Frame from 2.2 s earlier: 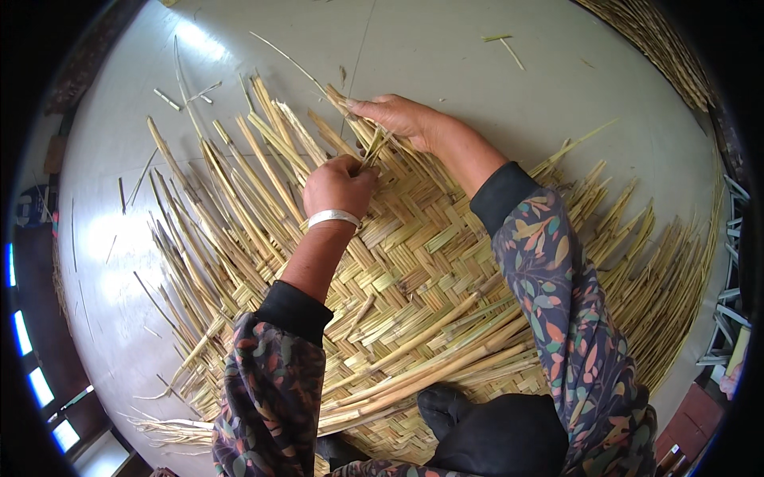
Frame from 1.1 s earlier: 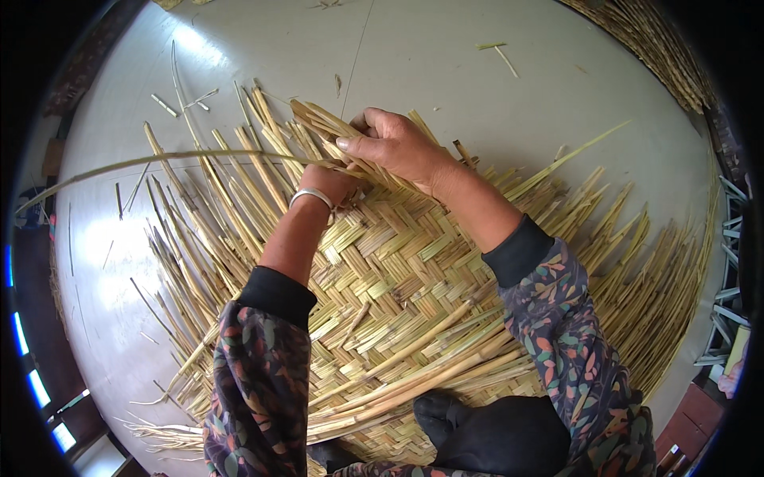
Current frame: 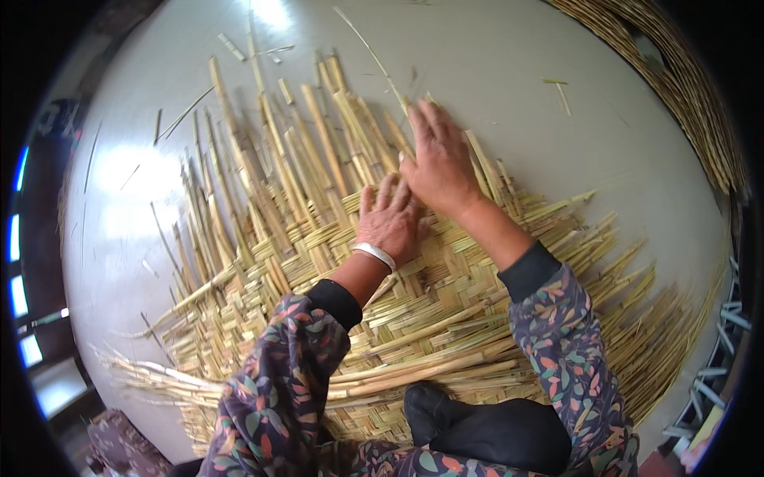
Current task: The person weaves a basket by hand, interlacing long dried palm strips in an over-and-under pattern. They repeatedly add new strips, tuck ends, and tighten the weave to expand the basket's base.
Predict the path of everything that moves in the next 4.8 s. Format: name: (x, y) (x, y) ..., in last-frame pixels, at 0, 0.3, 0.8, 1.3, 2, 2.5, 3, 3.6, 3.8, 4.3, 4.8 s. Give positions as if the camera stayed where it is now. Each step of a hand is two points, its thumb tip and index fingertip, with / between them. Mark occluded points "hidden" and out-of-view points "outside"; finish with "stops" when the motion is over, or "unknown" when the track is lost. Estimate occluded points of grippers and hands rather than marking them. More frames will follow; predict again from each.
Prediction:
long yellow-green palm strip: (215, 283) (215, 283) (197, 291) (192, 298) (175, 311) (157, 322) (96, 352) (105, 343) (93, 335) (111, 338) (111, 327)
left hand: (425, 220)/(417, 186) (283, 311)/(281, 296) (193, 284)/(202, 281) (213, 272)/(221, 274) (194, 284)/(198, 285) (157, 317)/(158, 312) (129, 348)/(136, 342) (153, 355)/(160, 351) (150, 341)/(157, 335) (141, 342)/(145, 337) (145, 331)/(148, 329)
right hand: (407, 152)/(419, 108) (344, 236)/(323, 206) (342, 251)/(320, 208) (349, 259)/(327, 204) (360, 252)/(335, 199) (363, 249)/(337, 196) (129, 340)/(131, 310) (122, 325)/(130, 326) (119, 352)/(122, 346) (121, 324)/(122, 325) (111, 327)/(114, 322)

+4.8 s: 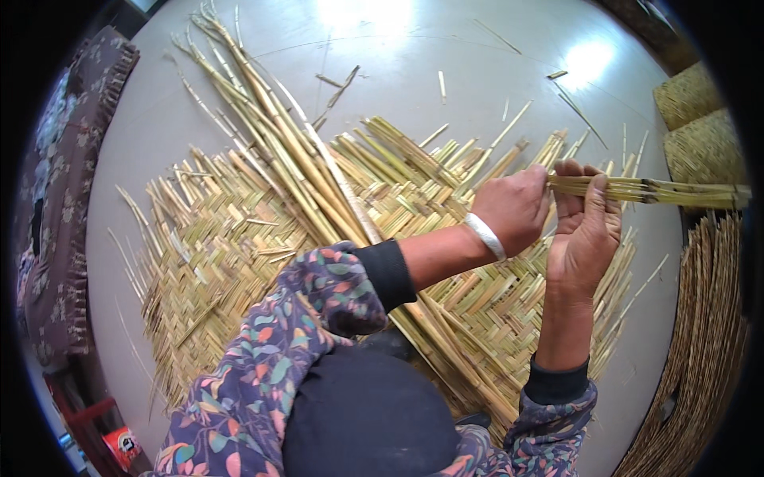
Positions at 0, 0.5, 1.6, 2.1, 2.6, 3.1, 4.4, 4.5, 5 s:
long yellow-green palm strip: (609, 188) (485, 144) (484, 185) (491, 170) (522, 169) (568, 191) (553, 178) stops
left hand: (547, 190)/(537, 186) (443, 73)/(447, 80) (452, 162)/(464, 168) (495, 199)/(494, 193) (486, 197)/(488, 190) (523, 211)/(509, 200) (458, 181)/(462, 176) stops
right hand: (602, 181)/(590, 170) (553, 206)/(537, 207) (517, 236)/(524, 224) (519, 228)/(528, 232) (523, 227)/(529, 231) (535, 228)/(537, 236) (525, 238)/(522, 233) (526, 236)/(522, 231) (481, 197)/(486, 195)

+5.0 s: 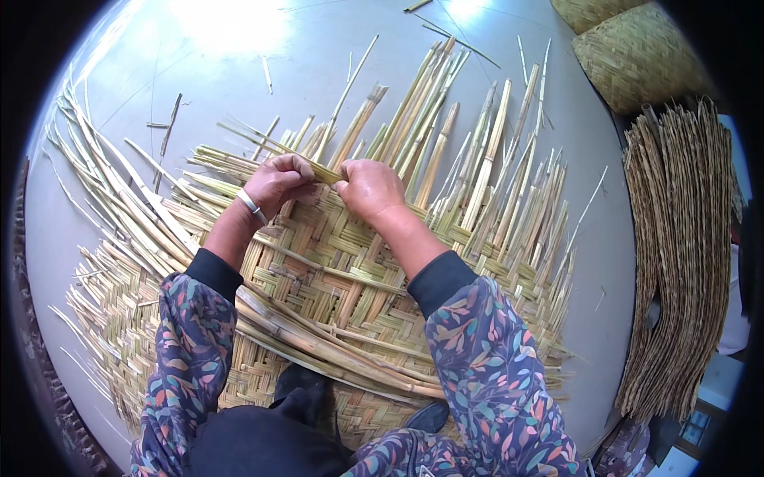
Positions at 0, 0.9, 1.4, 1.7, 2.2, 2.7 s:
short split green palm strip: (292, 157) (353, 115) (344, 124) (367, 143) (369, 152) (369, 152)
broad brownish palm strip: (358, 125) (355, 112) (353, 106) (352, 109) (354, 134) (354, 134)
short olive palm strip: (229, 165) (229, 165) (229, 165) (229, 165) (269, 142) (269, 150)
left hand: (306, 175)/(306, 172) (353, 177)/(340, 171) (350, 170)/(349, 166) (339, 158)/(343, 149) (311, 162)/(313, 155) (308, 179)/(300, 158)
right hand: (338, 186)/(346, 179) (356, 174)/(367, 172) (349, 176)/(360, 171) (347, 185)/(347, 173) (360, 187)/(358, 168) (356, 215)/(346, 199)

